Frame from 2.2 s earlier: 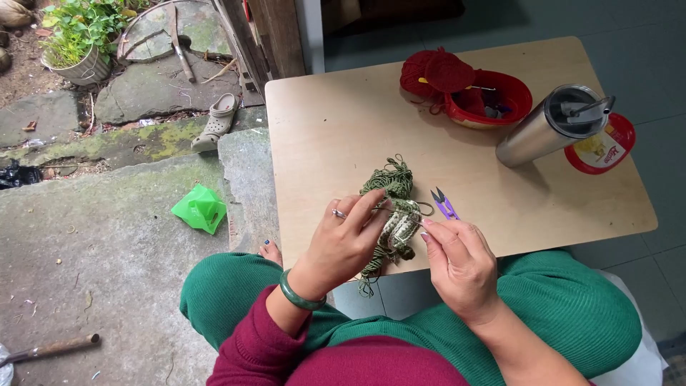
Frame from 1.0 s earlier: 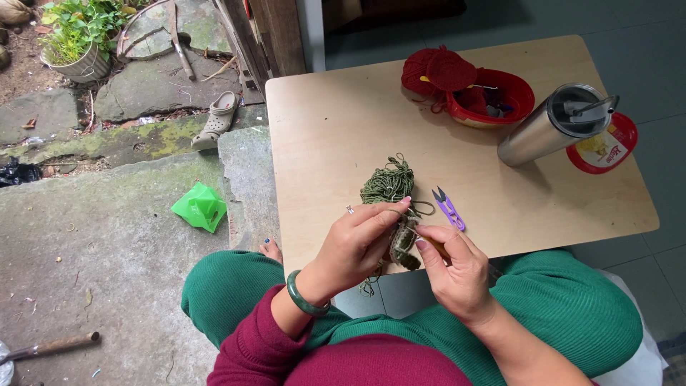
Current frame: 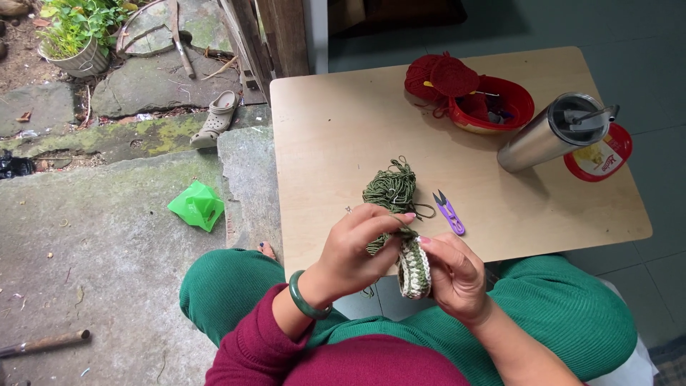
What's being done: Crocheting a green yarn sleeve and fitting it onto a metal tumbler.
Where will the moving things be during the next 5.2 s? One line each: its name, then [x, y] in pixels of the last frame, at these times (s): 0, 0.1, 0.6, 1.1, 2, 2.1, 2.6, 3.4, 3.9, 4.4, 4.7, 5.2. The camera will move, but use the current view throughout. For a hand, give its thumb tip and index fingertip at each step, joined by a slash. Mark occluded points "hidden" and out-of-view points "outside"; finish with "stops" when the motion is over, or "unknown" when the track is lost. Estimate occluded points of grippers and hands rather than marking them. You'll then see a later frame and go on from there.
green and white crocheted sleeve: [412, 264] [410, 264] [407, 271] [408, 252] [417, 243] [419, 246] [428, 226] [398, 228] [395, 222] [397, 227] [390, 235] [388, 237]
yellow-handled crochet hook: hidden hidden hidden hidden [435, 242] [436, 238] [429, 232] [412, 229] hidden hidden hidden hidden
left hand: [397, 233]/[409, 218] [395, 236]/[406, 223] [394, 238]/[400, 220] [397, 231]/[407, 221] [402, 225]/[417, 217] [408, 230]/[424, 220] [412, 226]/[425, 208] [394, 224]/[393, 191] [386, 213]/[389, 188] [384, 215]/[394, 191] [380, 219]/[385, 197] [383, 221]/[387, 201]
right hand: [431, 259]/[424, 242] [428, 260]/[423, 244] [424, 258]/[413, 241] [426, 250]/[413, 232] [427, 242]/[439, 223] [429, 237]/[440, 220] [430, 240]/[436, 224] [414, 233]/[408, 217] [418, 232]/[405, 211] [426, 237]/[409, 215] [426, 237]/[405, 220] [431, 239]/[412, 223]

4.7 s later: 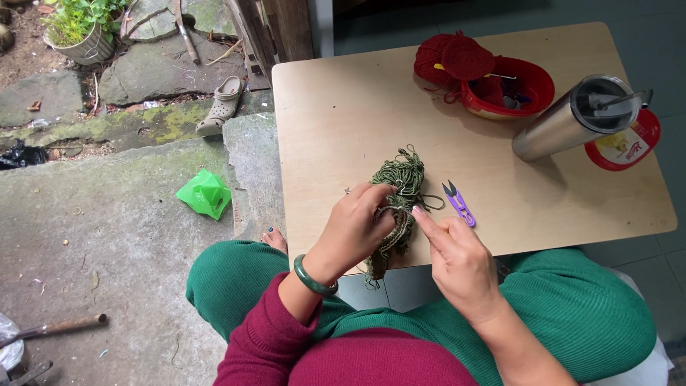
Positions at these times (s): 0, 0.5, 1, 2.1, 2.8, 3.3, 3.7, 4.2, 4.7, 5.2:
green and white crocheted sleeve: [397, 229] [396, 231] [398, 231] [392, 252] [406, 236] [389, 242] [378, 247] [384, 249] [407, 234] [406, 252]
yellow-handled crochet hook: hidden hidden [436, 237] hidden [434, 245] [433, 237] [447, 246] [440, 255] [436, 247] [436, 245]
left hand: [386, 212]/[392, 189] [390, 214]/[394, 194] [412, 232]/[421, 204] [413, 246]/[423, 213] [427, 237]/[425, 191] [407, 232]/[395, 230] [397, 238]/[409, 200] [401, 246]/[415, 204] [420, 242]/[423, 198] [415, 243]/[421, 202]
right hand: [435, 231]/[413, 214] [440, 234]/[420, 217] [446, 239]/[424, 232] [425, 245]/[412, 229] [437, 251]/[436, 234] [437, 243]/[436, 232] [446, 247]/[434, 240] [445, 262]/[436, 251] [440, 253]/[431, 234] [441, 249]/[431, 231]

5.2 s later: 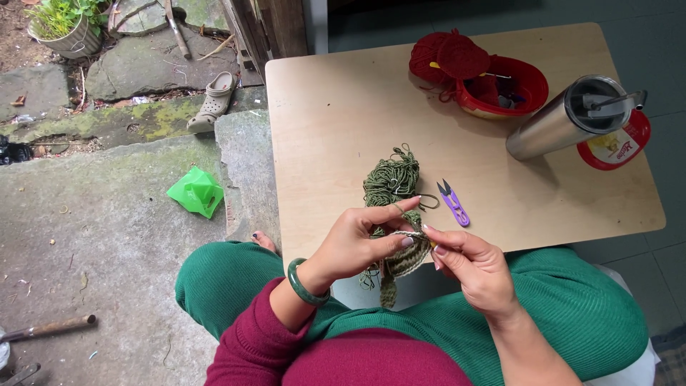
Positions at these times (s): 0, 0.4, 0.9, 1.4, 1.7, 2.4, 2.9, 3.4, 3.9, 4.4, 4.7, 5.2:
green and white crocheted sleeve: [403, 251] [393, 255] [395, 241] [393, 239] [397, 239] [402, 216] [402, 220] [403, 224] [404, 228] [404, 230] [401, 223] [399, 218]
yellow-handled crochet hook: [433, 244] [419, 240] [448, 249] [445, 245] [443, 246] hidden hidden [428, 241] [413, 226] [420, 250] [422, 229] [421, 231]
left hand: [412, 242]/[419, 201] [404, 240]/[417, 209] [399, 233]/[416, 216] [397, 230]/[414, 212] [396, 230]/[418, 216] [402, 227]/[414, 224] [405, 226]/[411, 225] [403, 221]/[408, 218] [390, 228]/[409, 217] [391, 227]/[409, 220] [398, 223]/[403, 215] [399, 226]/[411, 222]
right hand: [437, 248]/[428, 230] [442, 258]/[424, 239] [449, 255]/[421, 238] [448, 253]/[418, 230] [447, 251]/[418, 231] [434, 254]/[412, 232] [427, 248]/[407, 232] [426, 247]/[406, 225] [423, 240]/[416, 224] [420, 243]/[413, 237] [426, 239]/[423, 226] [424, 244]/[420, 230]

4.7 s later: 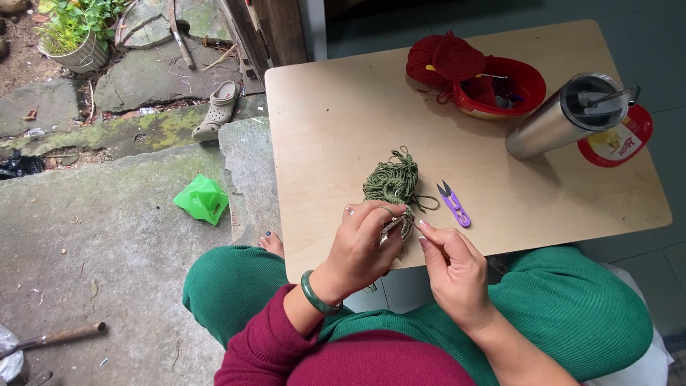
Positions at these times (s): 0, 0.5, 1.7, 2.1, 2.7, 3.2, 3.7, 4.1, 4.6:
green and white crocheted sleeve: [399, 225] [395, 220] [391, 234] [393, 234] [391, 237] [390, 223] [398, 219] stops
yellow-handled crochet hook: [420, 231] [418, 232] [412, 250] [415, 248] hidden hidden hidden [440, 245] [434, 248]
left hand: [396, 225]/[400, 217] [395, 228]/[407, 224] [394, 236]/[394, 230] [392, 236]/[399, 233] [392, 240]/[394, 235] [392, 234]/[395, 238] [394, 231]/[401, 229] stops
right hand: [425, 240]/[421, 227] [422, 245]/[418, 231] [414, 259]/[408, 233] [420, 256]/[411, 234] [420, 259]/[412, 233] [415, 260]/[406, 230] [422, 251]/[412, 224] [432, 244]/[414, 225] [421, 245]/[419, 232]

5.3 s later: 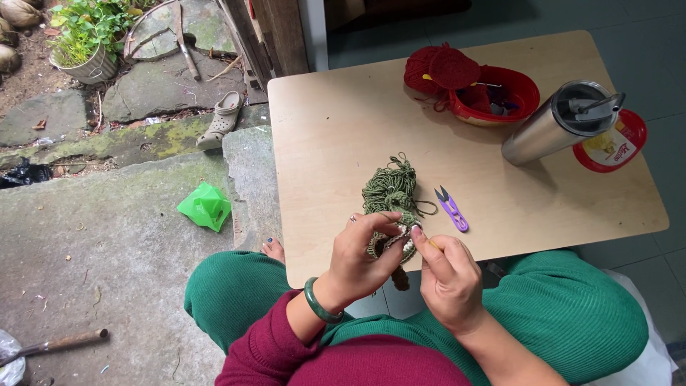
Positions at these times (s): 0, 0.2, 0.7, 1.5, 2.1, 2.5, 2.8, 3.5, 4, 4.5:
green and white crocheted sleeve: [397, 238] [398, 235] [395, 238] [426, 280] [415, 273] [412, 268] [408, 277] [407, 271] [412, 244] [407, 253]
yellow-handled crochet hook: [432, 243] [417, 245] hidden hidden hidden hidden hidden hidden [432, 252] hidden
left hand: [402, 238]/[395, 219] [400, 236]/[400, 220] [412, 245]/[400, 224] [393, 247]/[405, 224] [393, 237]/[395, 219] [390, 236]/[392, 214] [389, 242]/[392, 223] [393, 239]/[405, 239] [388, 238]/[404, 230] [391, 247]/[398, 238]
right hand: [429, 245]/[415, 231] [420, 250]/[413, 231] [423, 247]/[419, 233] [431, 271]/[422, 251] [426, 262]/[413, 241] [426, 261]/[420, 224] [431, 266]/[414, 248] [425, 260]/[409, 241] [426, 257]/[430, 245] [424, 264]/[419, 245]

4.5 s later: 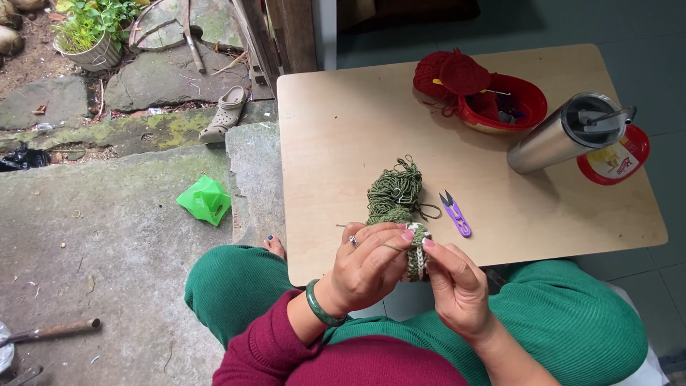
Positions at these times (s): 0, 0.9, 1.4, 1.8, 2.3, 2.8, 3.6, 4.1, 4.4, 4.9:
green and white crocheted sleeve: [415, 253] [415, 273] [416, 275] [415, 269] [414, 270] [409, 270] [411, 245] [413, 260] [417, 252] [417, 248]
left hand: [400, 246]/[409, 237] [400, 261]/[406, 254] [397, 253]/[400, 248] [399, 249]/[402, 243] [408, 256]/[419, 245] [407, 246]/[413, 240] [398, 234]/[395, 226] [401, 236]/[403, 229] [403, 236]/[402, 232] [403, 236]/[404, 218]
right hand: [430, 265]/[426, 245] [430, 277]/[423, 258] [428, 271]/[416, 249] [427, 262]/[412, 240] [426, 259]/[412, 238] [421, 255]/[412, 240] [425, 253]/[424, 234] [429, 252]/[420, 244] [428, 254]/[426, 243] [429, 250]/[425, 241]

